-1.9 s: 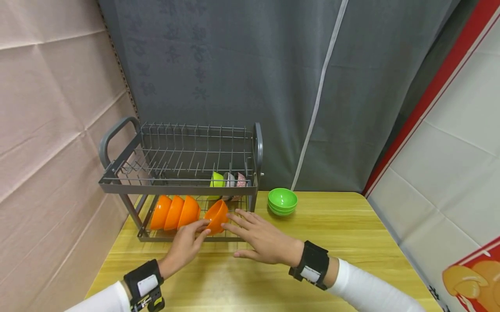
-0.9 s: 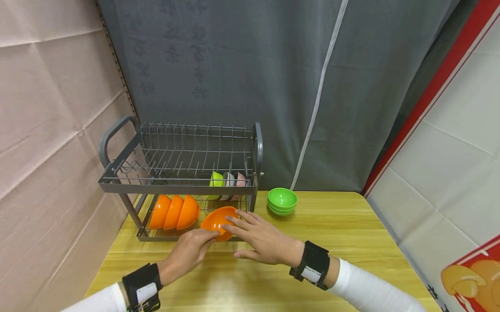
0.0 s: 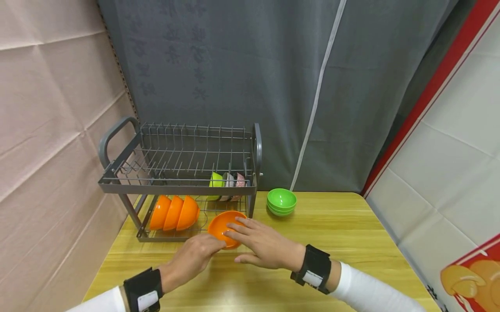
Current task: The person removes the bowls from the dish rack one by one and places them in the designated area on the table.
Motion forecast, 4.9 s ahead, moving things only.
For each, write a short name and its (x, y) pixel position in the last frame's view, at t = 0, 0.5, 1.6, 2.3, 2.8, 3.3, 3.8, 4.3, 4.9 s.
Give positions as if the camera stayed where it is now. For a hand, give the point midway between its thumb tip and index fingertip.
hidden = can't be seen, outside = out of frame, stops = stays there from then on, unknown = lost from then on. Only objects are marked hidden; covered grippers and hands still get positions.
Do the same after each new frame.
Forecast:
orange bowl: (227, 229) (231, 231) (236, 236) (243, 235) (251, 236) (256, 234) (263, 234) (271, 231) (277, 229)
left hand: (225, 252) (226, 254) (230, 260) (238, 264) (241, 268) (241, 267) (244, 266) (249, 262) (256, 259)
right hand: (230, 249) (230, 252) (239, 264) (246, 261) (252, 263) (260, 263) (268, 261) (274, 256) (282, 254)

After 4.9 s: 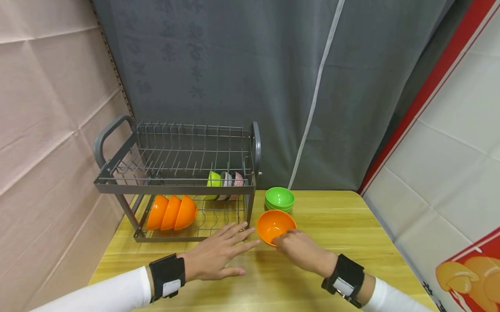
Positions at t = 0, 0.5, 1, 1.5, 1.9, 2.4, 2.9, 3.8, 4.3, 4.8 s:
orange bowl: (276, 228) (283, 224) (290, 222) (297, 218) (303, 215) (309, 211) (314, 206) (310, 204) stops
left hand: (255, 259) (261, 259) (267, 261) (274, 261) unknown
right hand: (281, 253) (286, 248) (291, 245) (298, 242) (303, 236) (309, 231) (314, 224) (309, 218) stops

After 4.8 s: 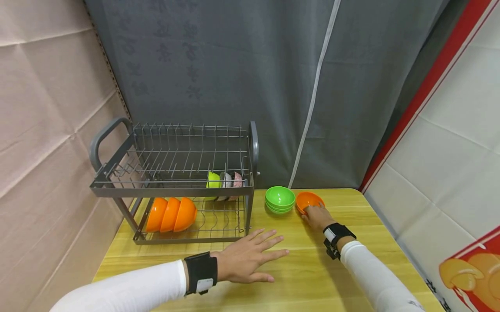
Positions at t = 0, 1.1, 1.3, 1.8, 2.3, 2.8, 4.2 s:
right hand: (308, 219) (301, 210) (297, 213) (286, 221) (278, 231) (271, 240) (251, 255)

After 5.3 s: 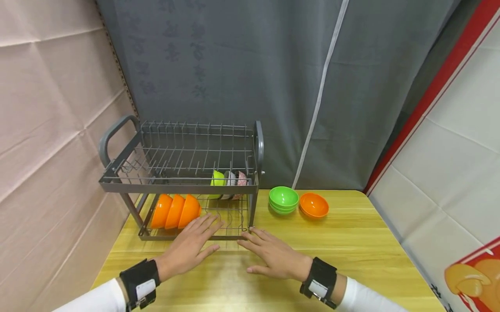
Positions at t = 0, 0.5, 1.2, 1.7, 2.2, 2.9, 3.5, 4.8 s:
orange bowl: (190, 211) (190, 211) (190, 211) (191, 211) (191, 211) (201, 214) (208, 220) (220, 228)
left hand: (222, 236) (201, 218) (191, 217) (185, 214) (184, 217) (194, 218) (207, 231) (218, 251)
right hand: (242, 258) (240, 257) (232, 254) (231, 255) (230, 255) (229, 253) (228, 254) (228, 249)

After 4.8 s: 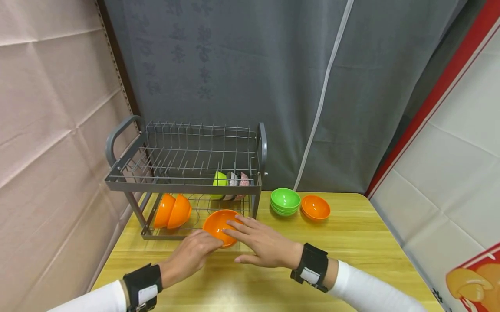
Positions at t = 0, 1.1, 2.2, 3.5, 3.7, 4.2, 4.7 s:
orange bowl: (222, 227) (234, 235) (240, 240) (252, 242) (256, 241) (263, 239) (271, 236)
left hand: (220, 250) (227, 258) (232, 261) (246, 272) (248, 273) (249, 270) (254, 268)
right hand: (229, 248) (234, 257) (247, 264) (260, 269) (263, 268) (270, 266) (279, 263)

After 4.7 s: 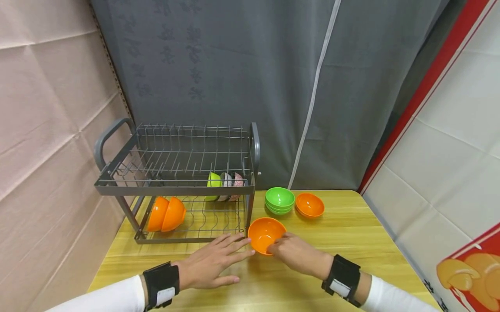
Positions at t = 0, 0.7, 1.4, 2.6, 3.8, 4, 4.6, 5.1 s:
orange bowl: (266, 236) (276, 231) (284, 229) (298, 223) (313, 200) (313, 199) (311, 202) (309, 204)
left hand: (250, 268) (257, 261) (264, 259) (281, 263) unknown
right hand: (274, 262) (284, 255) (292, 252) (304, 243) (315, 216) (316, 215) (314, 217) (306, 210)

